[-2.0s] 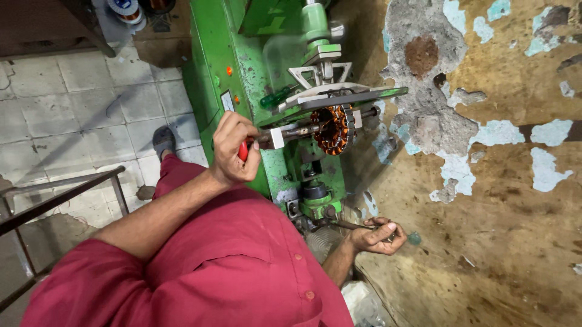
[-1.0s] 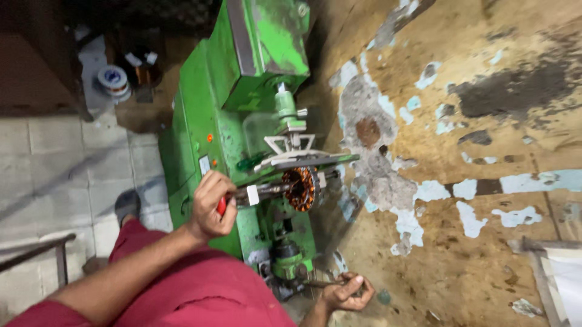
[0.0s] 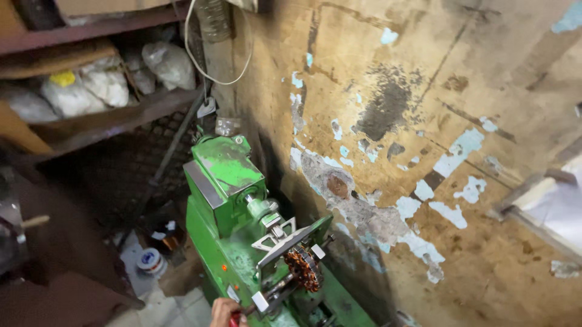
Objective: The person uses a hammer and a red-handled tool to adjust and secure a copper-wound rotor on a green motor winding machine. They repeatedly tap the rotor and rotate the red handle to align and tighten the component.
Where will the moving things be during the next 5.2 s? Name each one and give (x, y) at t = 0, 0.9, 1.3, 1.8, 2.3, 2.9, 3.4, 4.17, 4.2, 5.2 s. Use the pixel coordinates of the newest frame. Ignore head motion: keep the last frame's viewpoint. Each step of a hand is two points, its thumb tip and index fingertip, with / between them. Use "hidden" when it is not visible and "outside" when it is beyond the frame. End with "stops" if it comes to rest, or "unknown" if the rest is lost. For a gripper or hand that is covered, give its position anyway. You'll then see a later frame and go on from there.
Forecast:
red handwheel: (234, 320) outside outside outside outside (256, 326) outside outside outside outside
left hand: (244, 311)/(239, 307) (252, 325)/(249, 317) (258, 326)/(254, 317) outside/(257, 321) (268, 326)/(261, 319) (268, 320)/(262, 311) (266, 322)/(261, 312) stops

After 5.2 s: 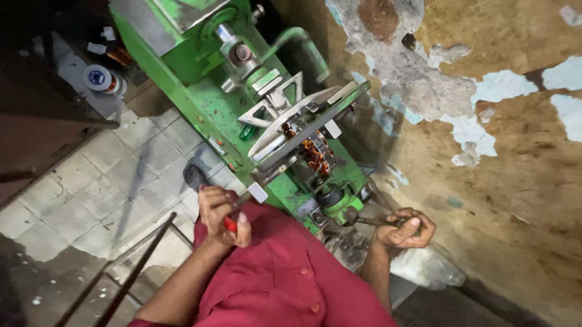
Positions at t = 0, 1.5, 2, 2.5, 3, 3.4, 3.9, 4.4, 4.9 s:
red handwheel: (229, 223) (242, 216) stops
copper-wound rotor: (314, 151) (314, 151) (314, 151) (322, 159) (314, 152) (317, 152) (320, 152) (314, 149) (311, 147)
metal lever handle: (375, 222) (413, 229) (413, 229) (413, 229) (391, 240) (376, 251) (334, 235) (330, 237) (326, 244)
left hand: (242, 213)/(233, 206) (257, 190)/(272, 173) (276, 219)/(287, 200) (321, 199)/(307, 155) (312, 175)/(288, 148) (314, 175)/(292, 152) (313, 175)/(293, 145) (337, 213)/(291, 168) (343, 167)/(288, 125)
right hand: (416, 219)/(416, 214) (302, 166)/(292, 139) (306, 172)/(299, 152) (313, 197)/(304, 175) (428, 225)/(433, 220) (374, 242)/(373, 247) (283, 262)/(288, 251) (284, 261)/(283, 250) (282, 270)/(285, 263)

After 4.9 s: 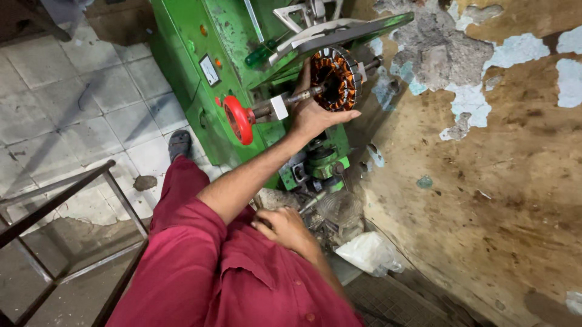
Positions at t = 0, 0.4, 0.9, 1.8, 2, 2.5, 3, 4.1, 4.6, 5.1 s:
metal lever handle: (309, 203) (307, 211) (305, 203) (313, 205) (312, 204) (284, 208) (284, 208) (306, 206) (306, 207) (304, 201)
left hand: (355, 116)/(310, 57) (355, 114)/(305, 60) (355, 113)/(321, 63) (354, 112)/(316, 62) (355, 113)/(311, 61) (354, 111)/(313, 58) (352, 110)/(310, 59) (355, 112)/(319, 61) (356, 114)/(320, 63) (344, 100)/(316, 68)
right hand: (255, 226)/(258, 220) (282, 233)/(284, 230) (246, 218)/(246, 208) (281, 229)/(283, 231) (288, 229)/(289, 229) (267, 180)/(268, 173) (229, 128)/(217, 119) (284, 232)/(292, 228) (284, 223)/(288, 213) (326, 87)/(361, 63)

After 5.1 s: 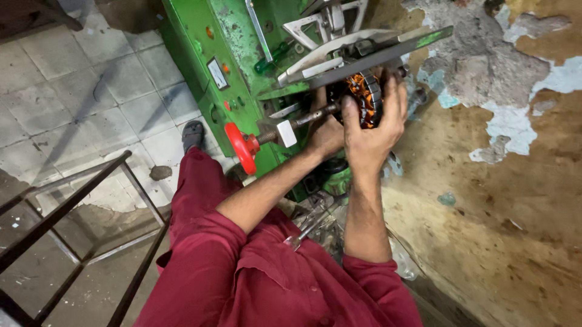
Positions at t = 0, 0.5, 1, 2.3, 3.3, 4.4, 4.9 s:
copper-wound rotor: (361, 97) (361, 97) (358, 101) (341, 90) (338, 99) (354, 108) (340, 104)
metal lever handle: (313, 224) (313, 224) (317, 216) (381, 202) (399, 184) (386, 183) (386, 183)
left hand: (365, 114)/(335, 76) (371, 119)/(343, 80) (383, 131)/(347, 80) (356, 130)/(343, 93) (352, 131)/(343, 117) (226, 108)/(223, 90) (233, 111)/(226, 95)
right hand: (346, 103)/(387, 79) (352, 105)/(375, 74) (288, 234)/(292, 219) (419, 216)/(419, 208) (443, 177)/(439, 178) (352, 108)/(341, 95) (351, 102)/(340, 90)

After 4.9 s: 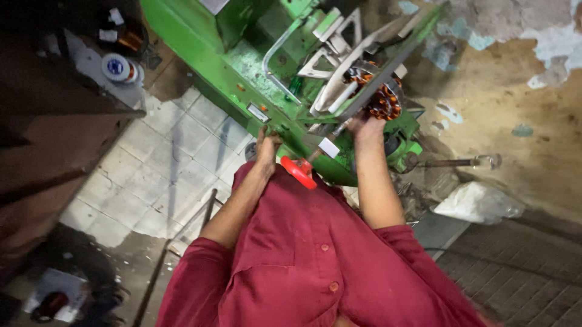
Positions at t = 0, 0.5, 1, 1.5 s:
copper-wound rotor: (375, 93) (360, 89) (367, 84) (361, 85)
left hand: (278, 138)/(266, 125) (276, 158)/(278, 141) (281, 171)/(286, 157) (269, 157)/(268, 140)
right hand: (384, 85)/(368, 78) (375, 81)/(355, 73) (379, 73)/(362, 65) (399, 109)/(371, 93)

